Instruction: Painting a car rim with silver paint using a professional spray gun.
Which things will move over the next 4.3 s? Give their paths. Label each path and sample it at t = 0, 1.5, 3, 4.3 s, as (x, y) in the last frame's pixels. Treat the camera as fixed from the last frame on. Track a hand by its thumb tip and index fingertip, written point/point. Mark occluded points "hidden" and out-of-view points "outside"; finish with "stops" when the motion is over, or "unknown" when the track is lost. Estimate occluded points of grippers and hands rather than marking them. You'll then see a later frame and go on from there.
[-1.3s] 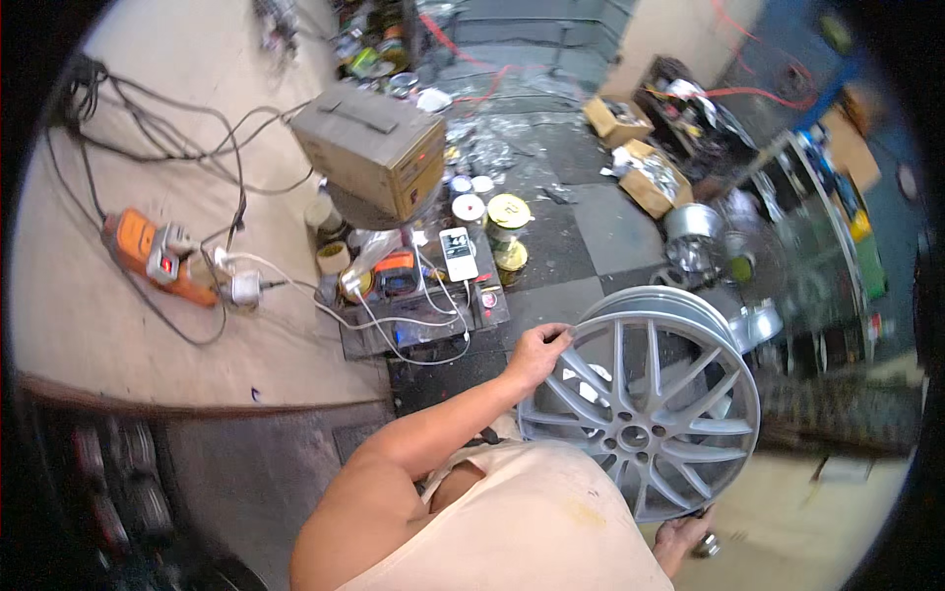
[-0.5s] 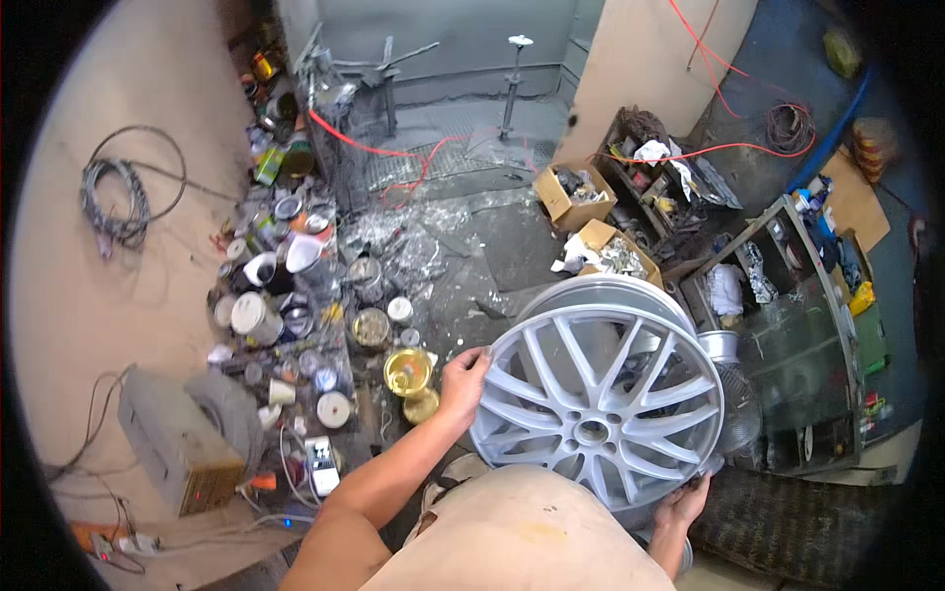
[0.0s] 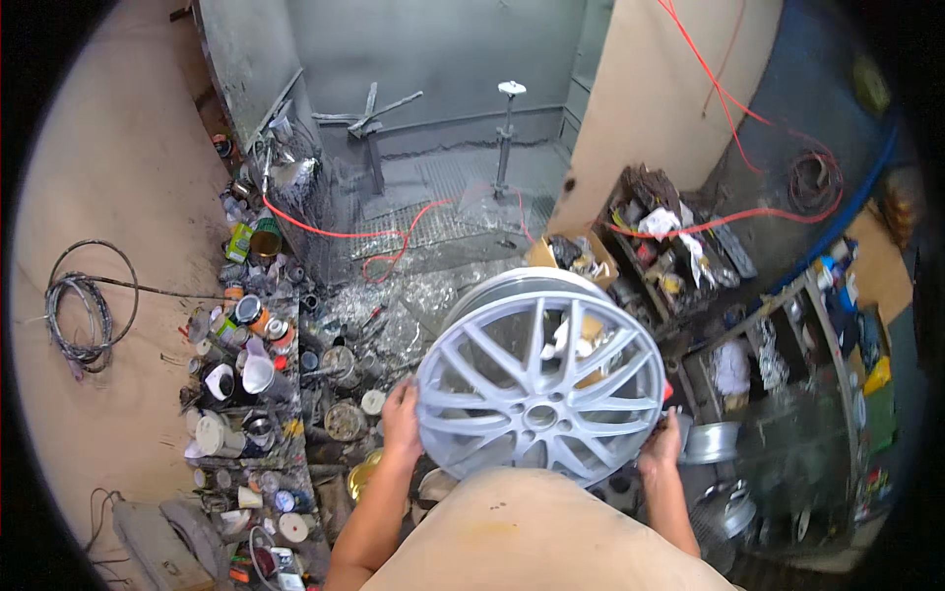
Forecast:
silver alloy car rim: (540, 387) (508, 50) (511, 82) (511, 82)
paint spray gun with cup: (275, 145) (275, 145) (275, 145) (335, 130)
left hand: (413, 381)/(422, 376) (438, 30)/(452, 35) (475, 168)/(472, 177) (326, 210)/(313, 211)
right hand: (672, 406)/(651, 399) (582, 49)/(572, 53) (543, 167)/(540, 174) (378, 183)/(380, 184)

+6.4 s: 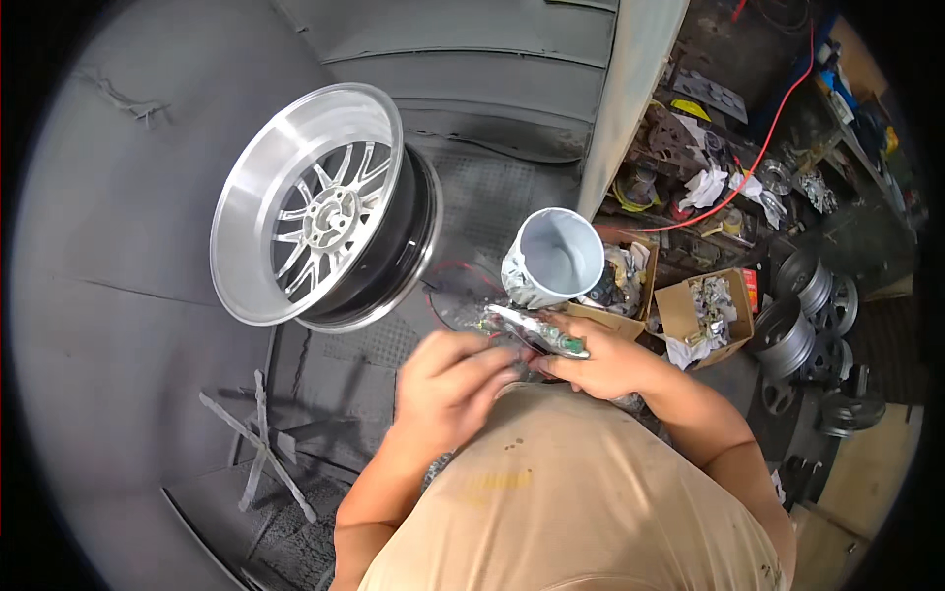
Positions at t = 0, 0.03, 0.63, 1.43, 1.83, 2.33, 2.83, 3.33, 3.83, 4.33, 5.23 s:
silver alloy car rim: (326, 211) (326, 211) (326, 211) (325, 208) (319, 214) (310, 218) (309, 221) (306, 223) (317, 214) (292, 236) (333, 219)
paint spray gun with cup: (537, 313) (539, 317) (592, 269) (562, 264) (554, 231) (500, 227) (392, 326) (405, 296) (466, 280) (477, 264) (114, 359)
left hand: (491, 365)/(495, 342) (515, 364)/(524, 334) (484, 328)/(458, 281) (351, 316)/(327, 282) (278, 347)/(277, 320) (324, 358)/(308, 313) (224, 350)/(220, 325) (260, 358)/(249, 322) (354, 390)/(354, 383) (482, 455)/(487, 435) (254, 339)/(277, 322)
right hand: (548, 366)/(530, 337) (547, 365)/(531, 335) (577, 332)/(565, 310) (557, 322)/(540, 300) (570, 268)/(561, 257) (543, 269)/(540, 249) (489, 353)/(479, 327) (500, 315)/(496, 297) (510, 290)/(508, 274) (497, 265)/(490, 240) (186, 358)/(195, 319)

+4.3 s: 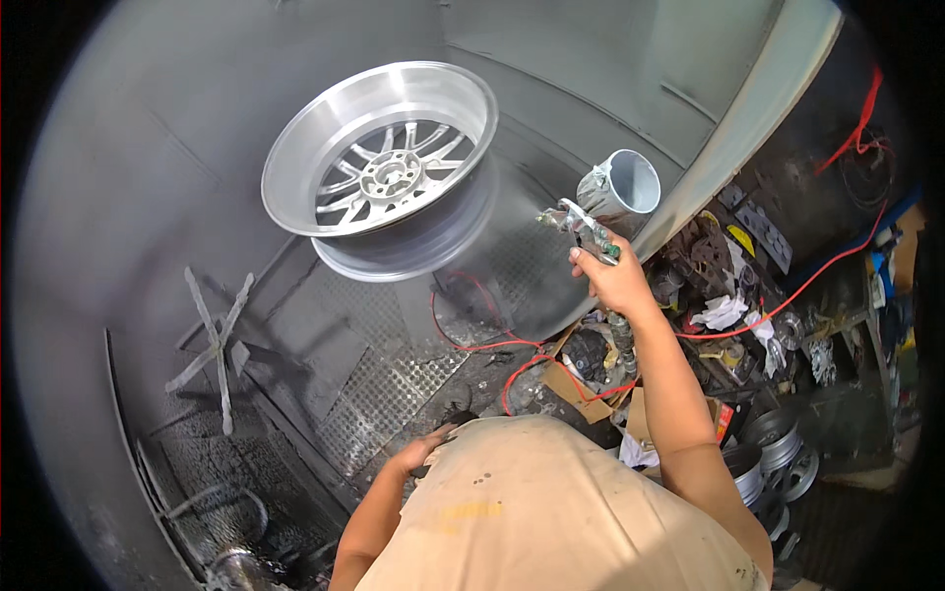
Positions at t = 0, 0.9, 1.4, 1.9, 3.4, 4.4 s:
paint spray gun with cup: (591, 219) (342, 107) (330, 35) (466, 12) (342, 107) (417, 49)
left hand: (447, 439)/(458, 426) (301, 231)/(330, 230) (307, 227)/(333, 225) (350, 280)/(352, 257) (328, 262)/(336, 246) (327, 256)/(336, 247)
right hand: (575, 252)/(574, 236) (334, 148)/(347, 137) (331, 57)/(337, 59) (463, 36)/(471, 36) (338, 133)/(345, 140) (403, 73)/(410, 75)

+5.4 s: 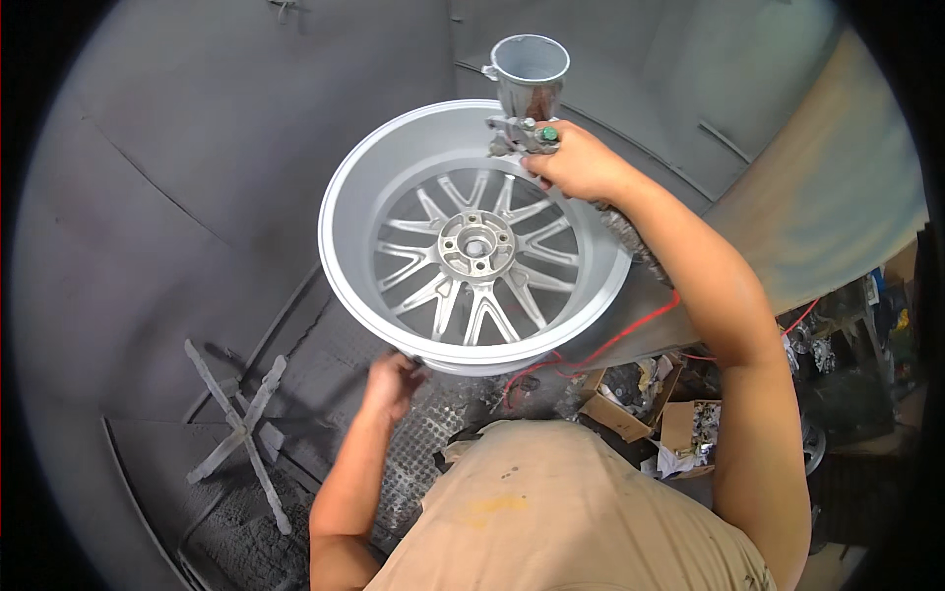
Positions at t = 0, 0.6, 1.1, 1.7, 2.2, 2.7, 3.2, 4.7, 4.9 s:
paint spray gun with cup: (526, 126) (594, 204) (594, 214) (592, 207) (584, 240) (605, 214) (639, 258) (578, 243) (567, 215)
left hand: (410, 363)/(418, 344) (394, 359)/(399, 339) (476, 407)/(485, 387) (485, 400)/(492, 377) (390, 350)/(401, 337) (452, 397)/(458, 374) (425, 370)/(440, 361) (520, 413)/(535, 397) (404, 361)/(420, 367)
right hand: (523, 165)/(523, 159) (602, 243)/(605, 243) (609, 256)/(592, 242) (604, 245)/(602, 238) (600, 278)/(591, 270) (616, 253)/(601, 239) (655, 310)/(628, 279) (580, 284)/(560, 264) (557, 252)/(553, 240)

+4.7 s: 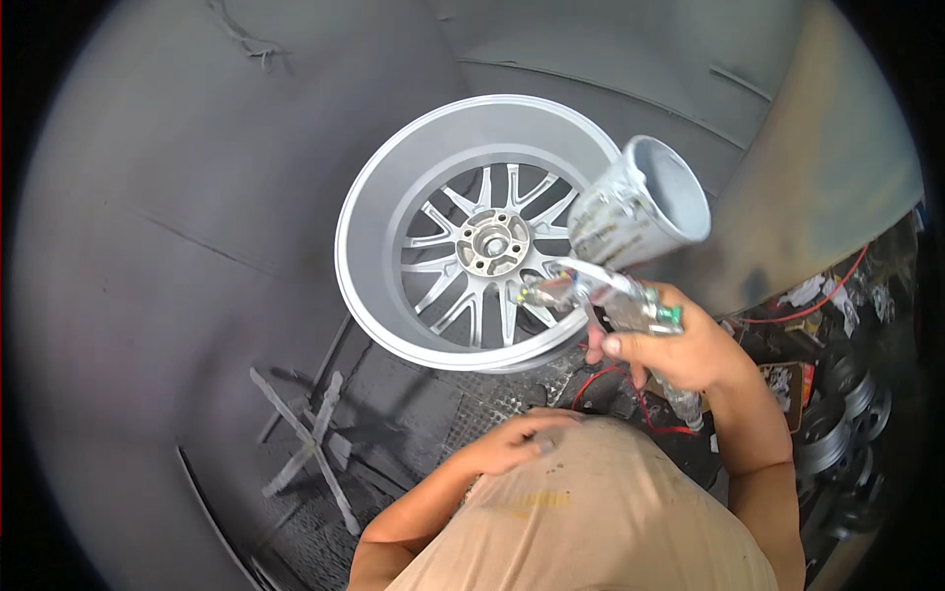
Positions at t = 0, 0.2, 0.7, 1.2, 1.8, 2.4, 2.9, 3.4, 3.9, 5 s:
silver alloy car rim: (489, 236) (497, 235) (498, 235) (475, 238) (486, 238) (479, 237) (485, 237) (482, 235) (472, 237) (465, 239)
paint spray gun with cup: (602, 278) (588, 233) (590, 273) (647, 253) (628, 273) (572, 299) (621, 283) (663, 277) (606, 307) (607, 327)
left hand: (556, 449)/(575, 425) (449, 378)/(467, 379) (392, 314)/(411, 311) (438, 358)/(453, 354) (423, 347)/(442, 341) (511, 402)/(529, 388) (440, 370)/(453, 363) (442, 366)/(450, 352) (522, 412)/(539, 388) (508, 410)/(526, 389)
right hand: (604, 339)/(583, 303) (577, 290)/(577, 262) (578, 328)/(576, 304) (623, 299)/(628, 274) (612, 326)/(613, 297) (564, 357)/(563, 327) (602, 343)/(603, 310) (639, 335)/(643, 310) (593, 375)/(590, 347) (595, 384)/(593, 344)

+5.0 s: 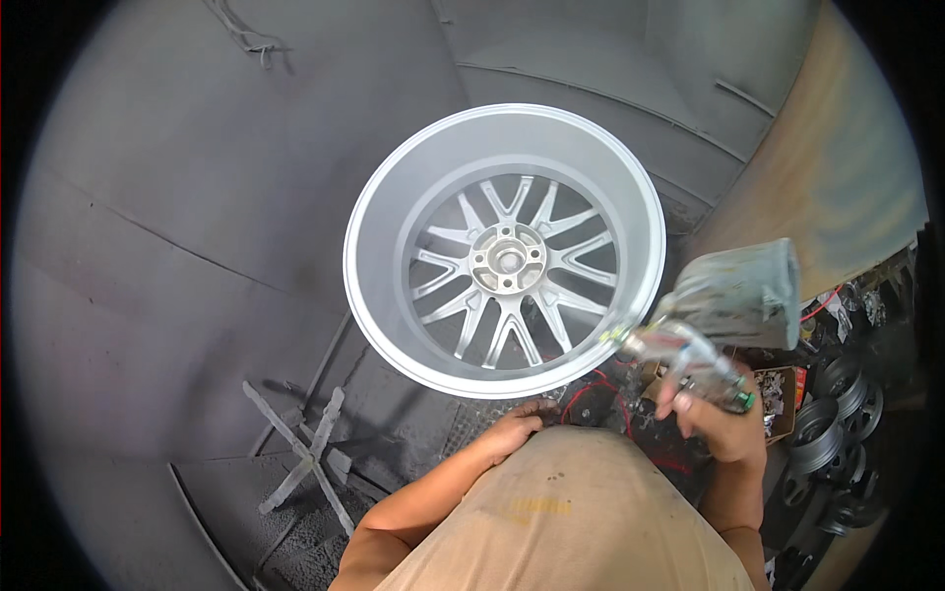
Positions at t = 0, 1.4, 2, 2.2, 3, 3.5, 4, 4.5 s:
paint spray gun with cup: (691, 343) (778, 357) (630, 555) outside outside outside outside outside
left hand: (541, 429)/(557, 407) (576, 424)/(587, 406) (654, 490)/(636, 472) (607, 524)/(584, 516) outside outside outside outside
right hand: (687, 396)/(672, 359) (747, 382)/(744, 346) (593, 514)/(565, 493) (523, 567)/(486, 535) (587, 548)/(577, 533) (581, 550)/(569, 535) (588, 542)/(578, 524) (566, 543)/(557, 524)

